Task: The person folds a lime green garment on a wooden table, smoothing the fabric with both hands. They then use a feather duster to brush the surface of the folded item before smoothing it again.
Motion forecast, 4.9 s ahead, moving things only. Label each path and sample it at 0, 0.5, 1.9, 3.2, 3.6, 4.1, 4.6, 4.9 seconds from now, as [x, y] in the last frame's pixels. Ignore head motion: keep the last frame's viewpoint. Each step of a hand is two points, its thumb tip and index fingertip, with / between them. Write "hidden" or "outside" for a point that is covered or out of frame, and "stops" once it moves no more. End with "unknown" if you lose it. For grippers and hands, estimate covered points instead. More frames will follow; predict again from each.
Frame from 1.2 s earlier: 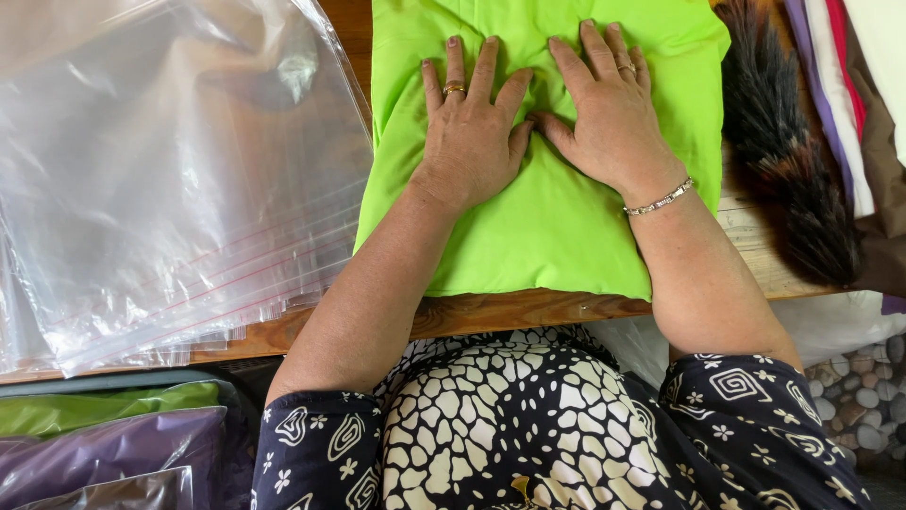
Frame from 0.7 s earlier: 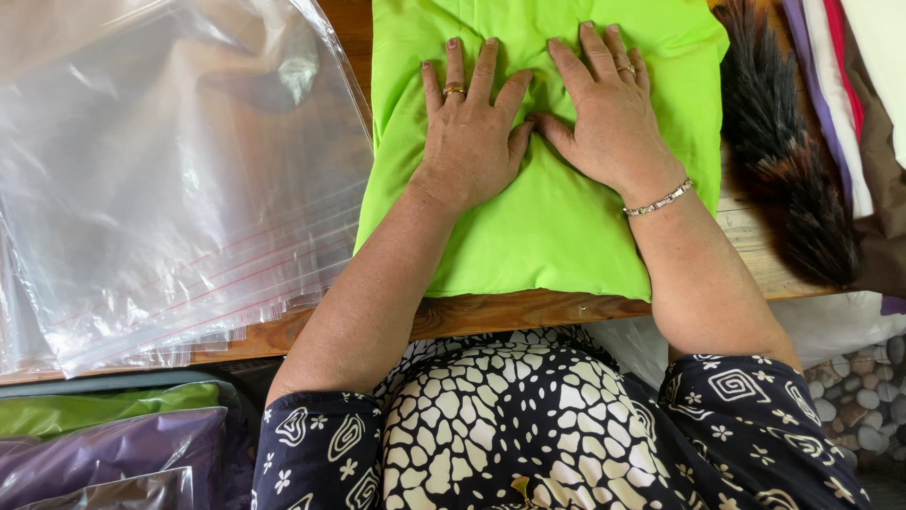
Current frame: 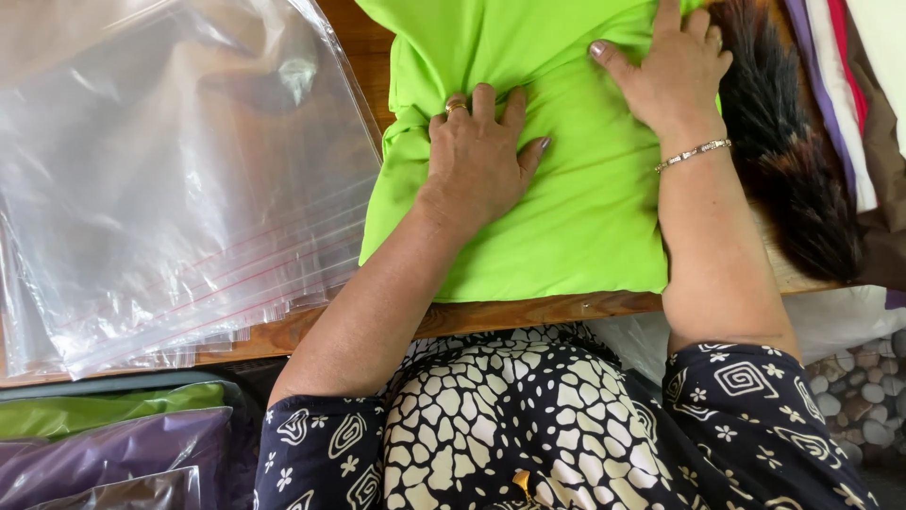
lime green garment: [545, 153] [581, 194] [562, 195] stops
left hand: [547, 139]/[515, 91] [573, 251]/[569, 160] [550, 124]/[511, 139] [525, 108]/[493, 118] [520, 119]/[508, 72] [529, 115]/[496, 100] stops
right hand: [599, 41]/outside [633, 72]/[650, 28] [568, 44]/[588, 5] [560, 52]/[571, 29] [568, 37]/[580, 30] stops

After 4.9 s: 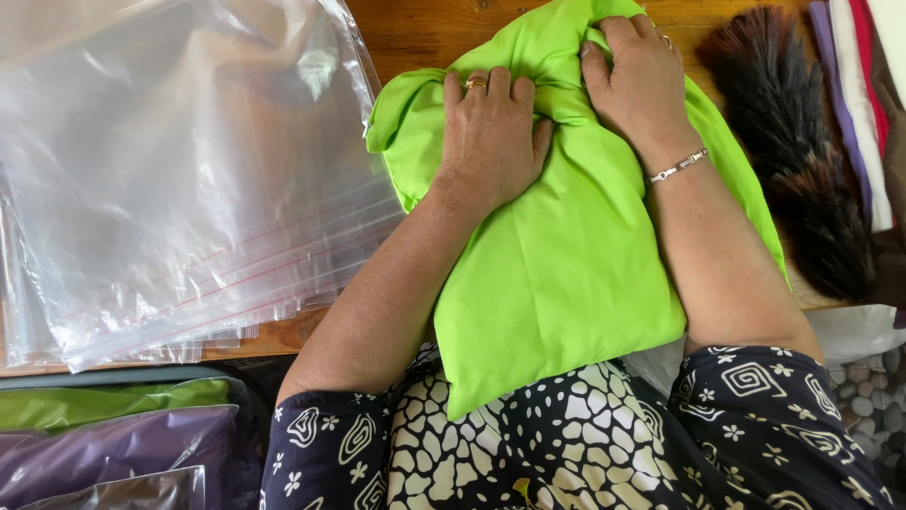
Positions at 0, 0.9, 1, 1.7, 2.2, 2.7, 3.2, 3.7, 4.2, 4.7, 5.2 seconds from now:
left hand: [551, 123]/[520, 99] [566, 124]/[536, 53] [563, 127]/[503, 49] [563, 128]/[527, 65] [562, 128]/[526, 68] [564, 126]/[526, 60] stops
right hand: [588, 47]/[602, 34] [602, 40]/outside [587, 46]/[595, 34] [581, 55]/[595, 7] [585, 44]/[597, 23] [590, 44]/[599, 25] [594, 45]/[597, 17] stops

